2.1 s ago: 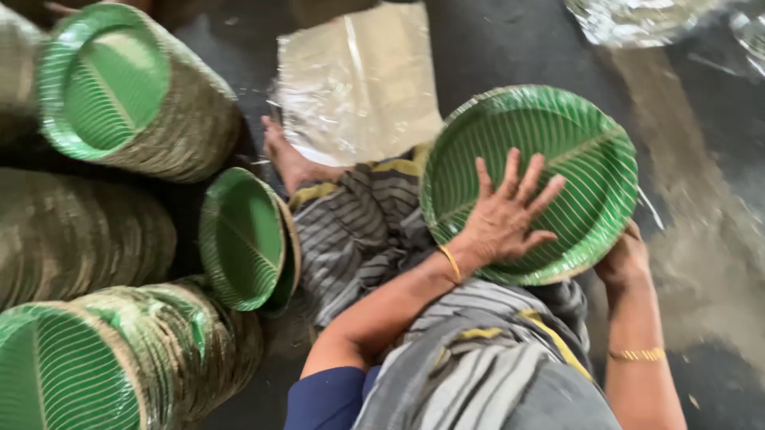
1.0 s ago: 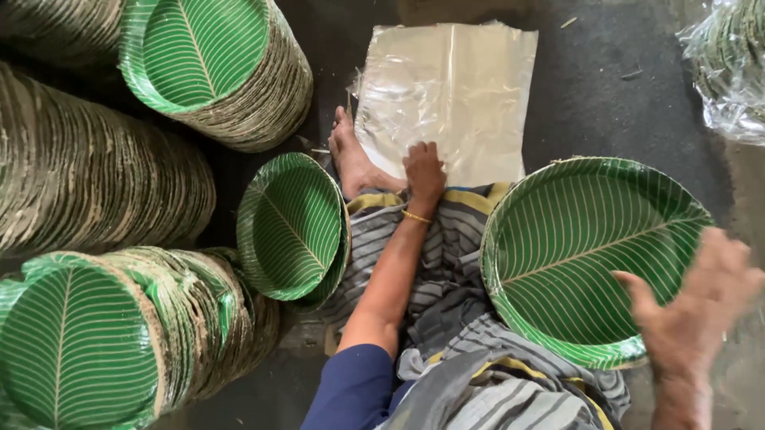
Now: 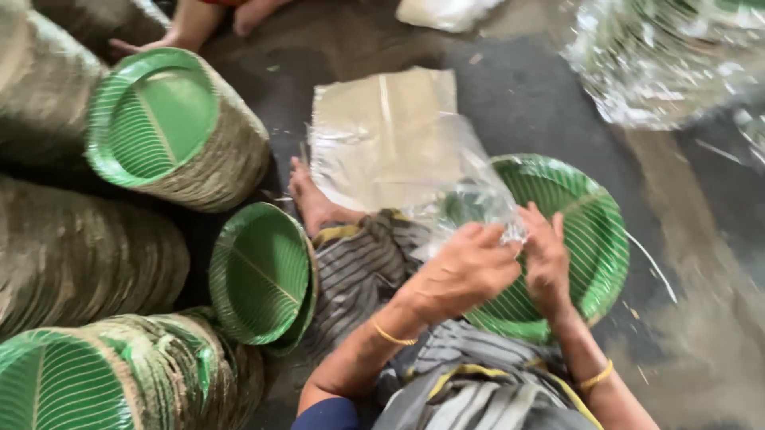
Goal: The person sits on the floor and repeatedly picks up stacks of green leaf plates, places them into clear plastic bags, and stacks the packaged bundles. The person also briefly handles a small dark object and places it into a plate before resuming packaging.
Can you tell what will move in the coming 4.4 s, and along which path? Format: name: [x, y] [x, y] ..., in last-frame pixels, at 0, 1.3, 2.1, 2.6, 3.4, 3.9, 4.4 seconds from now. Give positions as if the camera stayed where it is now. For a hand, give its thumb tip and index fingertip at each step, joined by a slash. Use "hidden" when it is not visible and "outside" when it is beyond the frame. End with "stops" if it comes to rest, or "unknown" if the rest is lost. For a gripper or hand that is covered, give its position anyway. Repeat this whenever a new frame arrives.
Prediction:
clear plastic bag: [460, 191] [614, 318] [563, 295] [475, 262] [486, 286] [496, 277] [515, 259]
left hand: [501, 277]/[501, 275] outside [467, 294]/[465, 279] [347, 237]/[358, 227] [504, 319]/[493, 306] [509, 288]/[504, 271] [382, 211]/[378, 193]
right hand: [513, 242]/[512, 223] [643, 212]/[623, 215] [584, 270]/[589, 251] [562, 258]/[559, 263] [542, 261]/[531, 259] [514, 278]/[516, 282] [568, 244]/[567, 267]

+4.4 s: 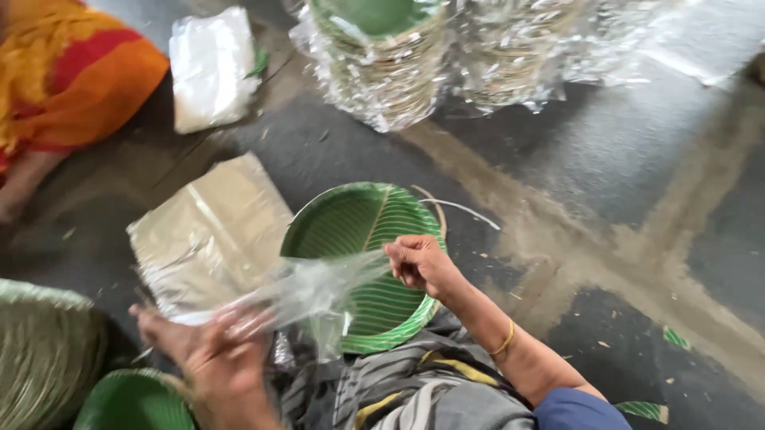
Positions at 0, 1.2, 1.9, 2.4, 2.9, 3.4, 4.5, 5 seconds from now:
stack of green leaf plates: [362, 265] [362, 265] [362, 265] [362, 265] [394, 311] [400, 288] [342, 66] hidden
clear plastic bag: [311, 299] [302, 233] [314, 173] [320, 225] [360, 237] [393, 259] [343, 76] hidden
left hand: [223, 320]/[211, 307] [243, 295]/[251, 284] [251, 242]/[251, 217] [271, 268]/[277, 267] [318, 286]/[313, 295] [369, 373]/[359, 379] [303, 367]/[301, 371] [272, 385]/[266, 390]
right hand: [391, 249]/[401, 266] [390, 208]/[380, 197] [387, 190]/[396, 185] [424, 205]/[411, 197] [434, 221]/[412, 207] [482, 245]/[479, 241] [431, 99]/[419, 84] [330, 278]/[321, 286]

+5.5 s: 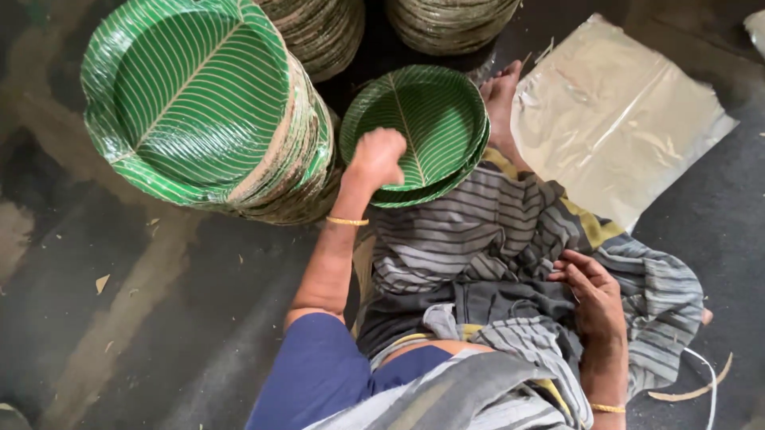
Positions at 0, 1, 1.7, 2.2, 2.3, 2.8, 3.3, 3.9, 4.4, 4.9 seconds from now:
green leaf plate: [414, 128] [583, 204] [594, 184] [638, 139] [570, 166] [551, 256] [565, 218] [558, 221] [554, 221] [555, 211]
green leaf plate: [424, 193] [424, 193] [440, 103] [514, 138] [543, 172] [495, 284] hidden hidden hidden hidden
bunch of crumpled green leaf plates: [189, 98] [189, 98] [189, 98] [189, 98] [189, 98] [189, 98] [200, 84] [196, 80] [201, 81] [202, 83]
left hand: [398, 163]/[394, 151] [493, 228]/[481, 177] [327, 132]/[339, 134] [390, 166]/[398, 152] [423, 161]/[433, 150] [448, 223]/[467, 206] [303, 119]/[286, 111] [290, 104]/[285, 102] [290, 102]/[292, 101] [274, 83]/[280, 78]
right hand: [570, 266]/[564, 253] [673, 291]/[635, 245] [594, 242]/[600, 233] [690, 231]/[681, 230] [641, 243]/[641, 224] [629, 268]/[632, 232] [610, 266]/[621, 238] [600, 268]/[611, 238] [598, 267]/[608, 237] [598, 251]/[613, 215]

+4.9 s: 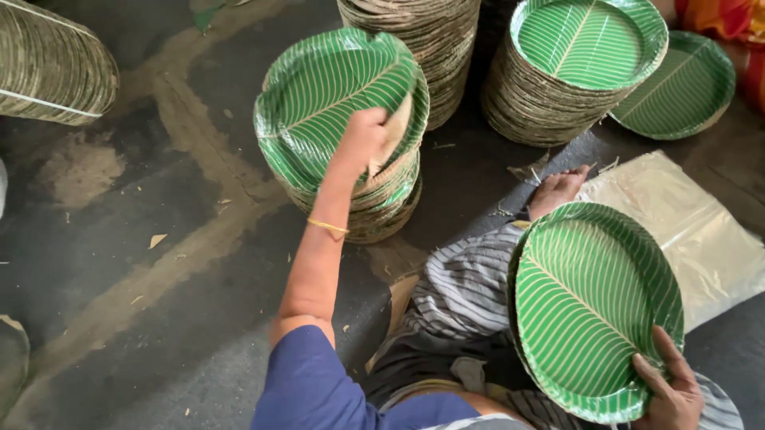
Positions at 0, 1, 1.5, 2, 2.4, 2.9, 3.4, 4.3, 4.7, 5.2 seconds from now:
bunch of crumpled green leaf plates: [338, 110] [568, 228] [564, 280] [554, 276] [549, 264] [536, 269] [527, 267] [576, 283] [578, 294] [578, 297]
bunch of green leaf plates: [588, 41] [588, 41] [588, 41] [588, 41] [588, 41] [588, 41] [588, 41] [588, 41] [591, 35] [627, 8]
left hand: [391, 126]/[396, 124] [531, 335]/[537, 332] [559, 342]/[574, 282] [563, 352]/[568, 281] [565, 329]/[563, 263] [543, 336]/[561, 283] [530, 342]/[557, 294] [546, 225]/[548, 203] [561, 86]/[564, 85] [587, 45]/[601, 33]
right hand: [636, 361]/[656, 330] [660, 325]/[639, 302] [616, 323]/[664, 311] [608, 309]/[609, 321] [611, 306]/[601, 320] [600, 292]/[599, 305] [591, 267]/[590, 280] [640, 336]/[650, 310] [618, 358]/[609, 345] [612, 362]/[607, 342]

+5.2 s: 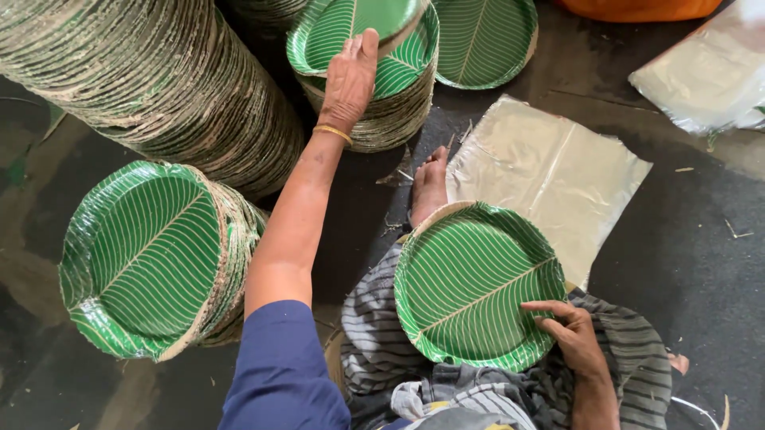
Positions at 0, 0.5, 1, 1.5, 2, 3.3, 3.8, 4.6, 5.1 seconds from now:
bunch of crumpled green leaf plates: [479, 287] [477, 291] [481, 282] [422, 271] [586, 344] [568, 350] [586, 342] [565, 345] [595, 348]
bunch of green leaf plates: [365, 18] [361, 35] [470, 158] [540, 314] [524, 383] [511, 401] [528, 388] [514, 399] [538, 393]
left hand: [365, 54]/[368, 41] [381, 97]/[384, 94] [464, 213]/[461, 205] [513, 416]/[514, 407] [524, 391]/[529, 368] [503, 405]/[513, 379] [411, 353]/[426, 332] [506, 411]/[507, 391] [421, 359]/[434, 335]
right hand: [540, 324]/[528, 307] [538, 327]/[526, 310] [538, 311]/[533, 296] [624, 326]/[604, 310] [561, 403]/[562, 370] outside/[533, 386] [527, 414]/[551, 389] outside/[527, 398] [541, 416]/[549, 392]

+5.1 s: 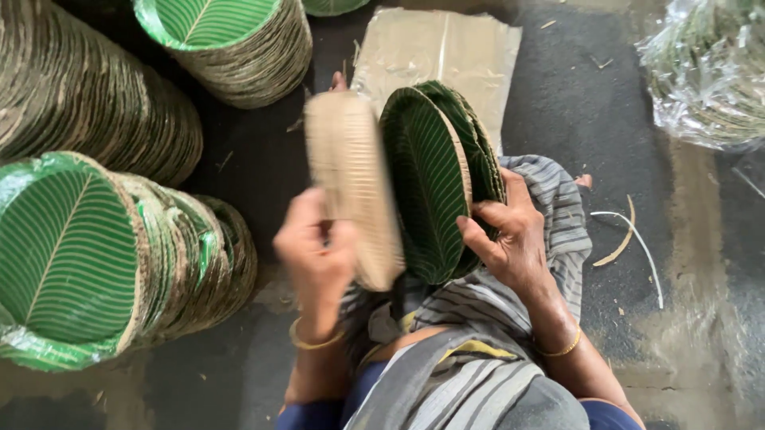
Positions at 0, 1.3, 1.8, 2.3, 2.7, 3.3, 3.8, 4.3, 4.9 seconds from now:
bunch of green leaf plates: [424, 182] [579, 190] [584, 194] [591, 194] [575, 204] [548, 210] [565, 226] [570, 228] [557, 219]
left hand: [339, 220]/[341, 194] [515, 259]/[522, 253] [513, 258]/[517, 255] [531, 263]/[540, 258] [512, 270]/[521, 271] [561, 250]/[577, 200] [517, 181]/[498, 126] [503, 204]/[489, 188] [467, 130]/[463, 123]
right hand: [458, 226]/[462, 207] [662, 239]/[645, 232] [551, 278]/[644, 262] [556, 283]/[587, 248] [576, 288]/[600, 281] [630, 266]/[613, 253] [603, 266]/[627, 245] [509, 217]/[549, 169] [485, 217]/[519, 164]

